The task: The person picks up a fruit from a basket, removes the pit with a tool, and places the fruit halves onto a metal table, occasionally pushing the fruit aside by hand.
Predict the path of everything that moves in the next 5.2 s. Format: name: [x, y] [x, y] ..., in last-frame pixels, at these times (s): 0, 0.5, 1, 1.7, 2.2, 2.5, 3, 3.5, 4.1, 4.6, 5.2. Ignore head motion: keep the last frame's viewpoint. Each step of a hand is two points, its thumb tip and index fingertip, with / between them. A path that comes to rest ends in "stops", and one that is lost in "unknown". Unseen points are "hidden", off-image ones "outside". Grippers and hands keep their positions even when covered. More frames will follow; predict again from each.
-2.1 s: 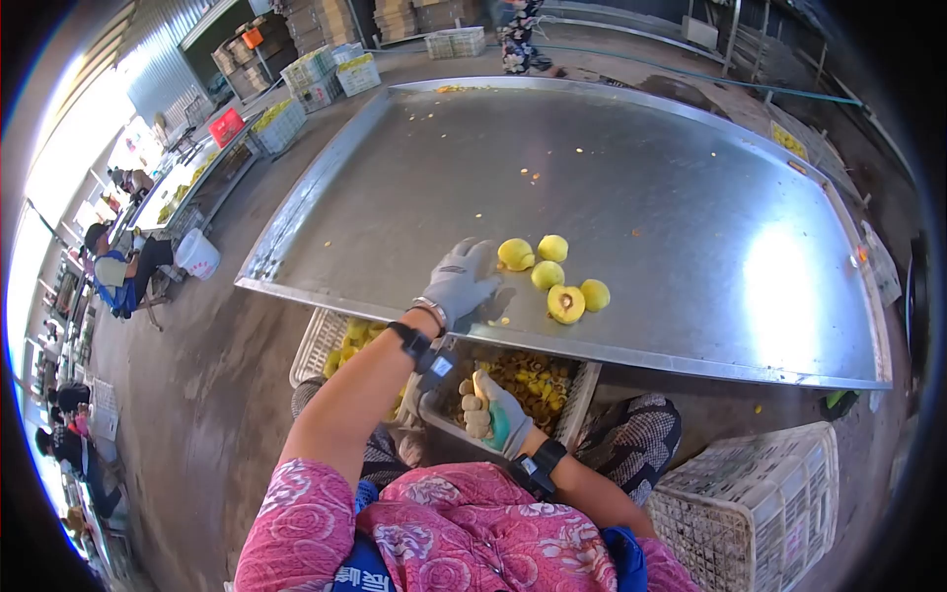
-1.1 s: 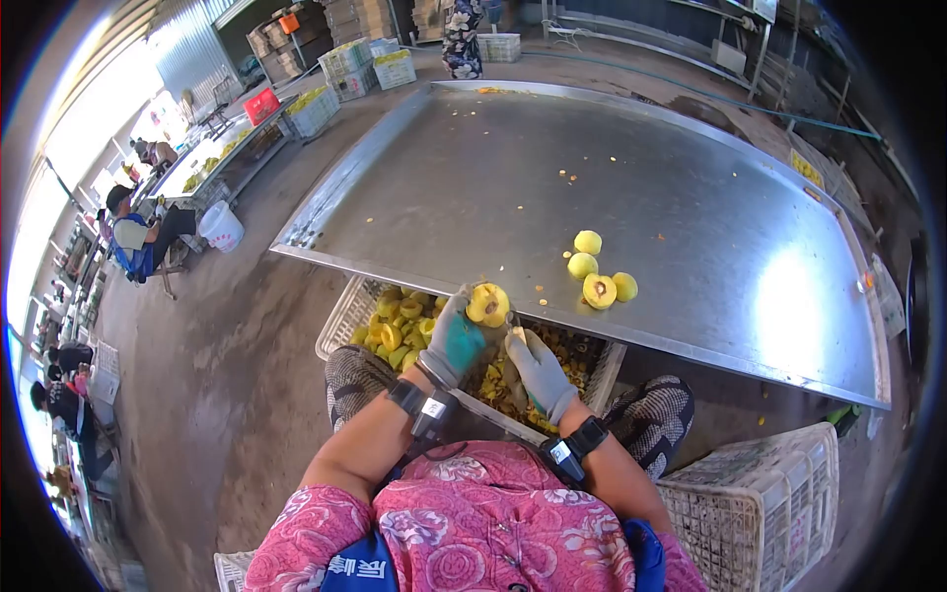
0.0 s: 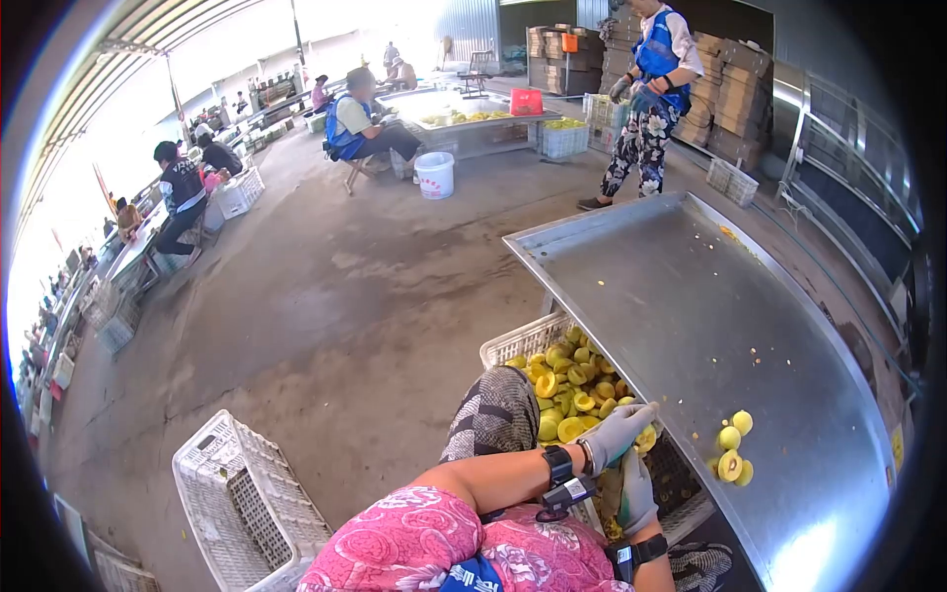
yellow peach half: [645, 437] [646, 445] [634, 420] hidden hidden hidden hidden hidden hidden hidden hidden
yellow peach half: [729, 466] [729, 466] [729, 466] [734, 473] [705, 418] [655, 408] [658, 428] [652, 421] [649, 439] [653, 454] [640, 434]
small pitting tool: [645, 457] [629, 468] [642, 477] [655, 467] [664, 460] [669, 456] [665, 443] [652, 441] [640, 451] [638, 459] [636, 468]
left hand: [656, 408]/[660, 424] [656, 412]/[660, 435] [635, 385]/[644, 398] [729, 472]/[741, 454] [711, 418]/[712, 408] [653, 380]/[669, 389] [657, 405]/[670, 405] [655, 390]/[671, 406] [664, 406]/[664, 430] [673, 437]/[663, 451] [642, 395]/[655, 414]
right hand: [632, 449]/[613, 452] [642, 461]/[621, 476] [655, 475]/[634, 487] [643, 491]/[631, 499] [653, 479]/[635, 494] [662, 459]/[651, 465] [658, 447]/[656, 441] [646, 443]/[640, 438] [632, 457]/[620, 463] [632, 461]/[611, 475] [650, 461]/[626, 468]

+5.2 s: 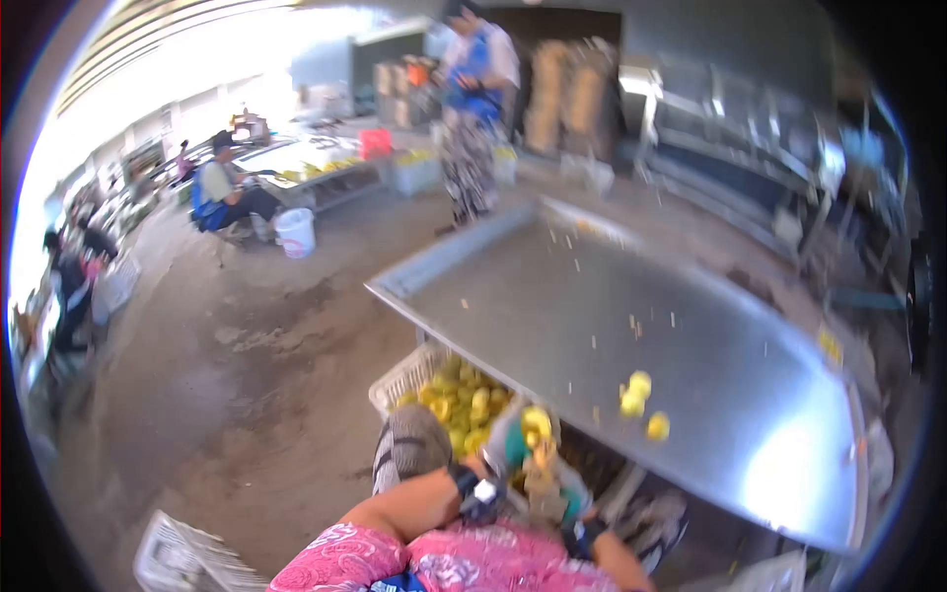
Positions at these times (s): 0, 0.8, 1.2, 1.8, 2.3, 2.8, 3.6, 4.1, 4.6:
yellow peach half: [632, 403] [643, 405] [629, 414] [529, 392] [534, 401] [533, 409] [545, 416] [545, 442] [547, 440]
small pitting tool: [542, 456] hidden hidden [539, 481] [544, 419] [538, 423] [543, 437] [535, 452] [539, 463]
left hand: [523, 391]/[542, 404] [647, 414]/[647, 395] [640, 423]/[636, 407] [512, 365]/[537, 374] [521, 378]/[540, 381] [522, 393]/[543, 396] [539, 388]/[558, 403] [558, 414]/[560, 444] [549, 403]/[562, 428]
right hand: [552, 446]/[532, 458] [526, 496]/[526, 491] [532, 500]/[533, 497] [534, 492]/[535, 486] [536, 429]/[540, 419] [528, 431]/[524, 421] [533, 447]/[519, 439] [531, 458]/[519, 471] [553, 458]/[531, 472]

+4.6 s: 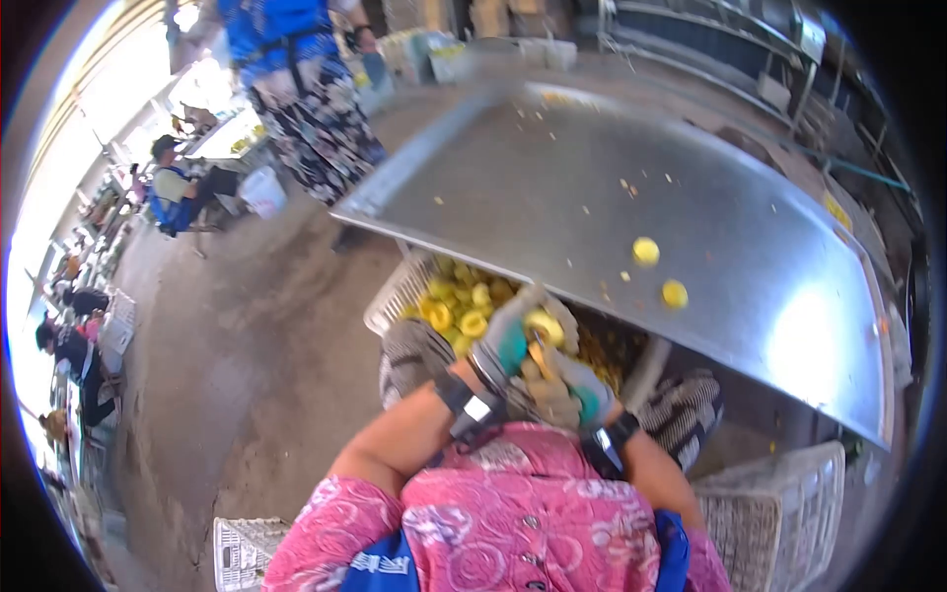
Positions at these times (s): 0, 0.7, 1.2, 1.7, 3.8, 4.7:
yellow peach half: [645, 252] [645, 252] [646, 257] [547, 284] [487, 328] [528, 305]
small pitting tool: [539, 357] hidden hidden [569, 372] hidden [541, 313]
left hand: [534, 285]/[556, 311] [597, 260]/[585, 242] [658, 263]/[655, 246] [545, 267]/[551, 264] [460, 312]/[478, 309] [512, 276]/[532, 279]
right hand: [554, 348]/[532, 369] [557, 384]/[565, 388] [552, 379]/[554, 374] [569, 389]/[569, 388] [617, 409]/[609, 399] [538, 325]/[539, 321]

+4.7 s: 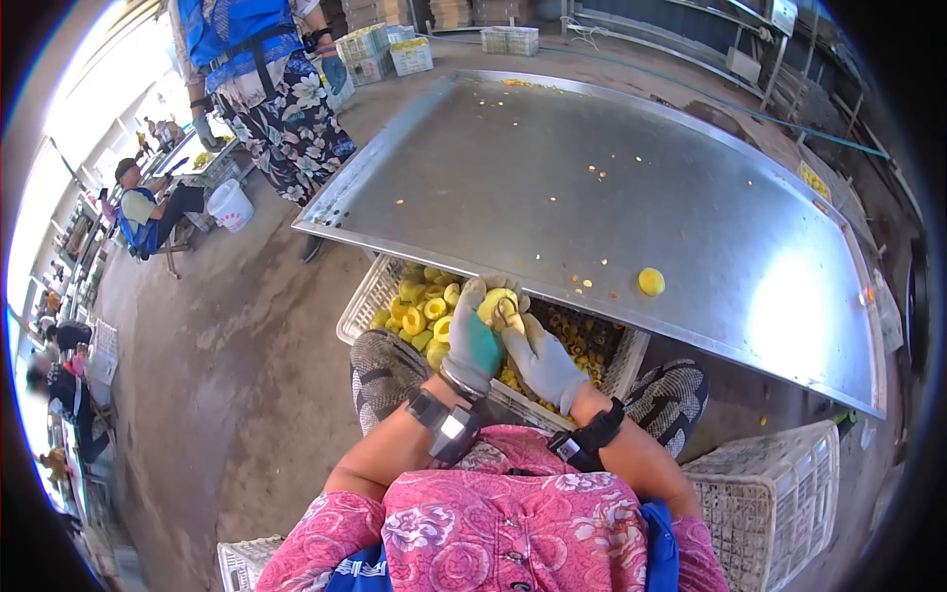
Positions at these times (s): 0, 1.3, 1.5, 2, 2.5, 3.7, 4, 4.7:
yellow peach half: [499, 308] [518, 334] [519, 332] hidden hidden hidden hidden hidden
yellow peach half: [651, 281] [651, 281] [651, 281] [651, 281] [628, 282] [534, 318] [528, 318] [523, 334]
small pitting tool: [512, 318] [512, 354] [522, 366] [551, 342] hidden [556, 337] [556, 339] [531, 353]
left hand: [477, 282]/[500, 283] [510, 290]/[527, 328] [501, 285]/[516, 315] [621, 283]/[621, 255] [632, 288]/[632, 261] [527, 308]/[538, 295] [509, 303]/[525, 297] [518, 303]/[534, 325]
right hand: [509, 332]/[510, 325] [520, 355]/[508, 381] [535, 354]/[521, 382] [551, 338]/[540, 355] [561, 338]/[551, 362] [564, 333]/[547, 348] [553, 344]/[548, 349] [525, 364]/[537, 349]

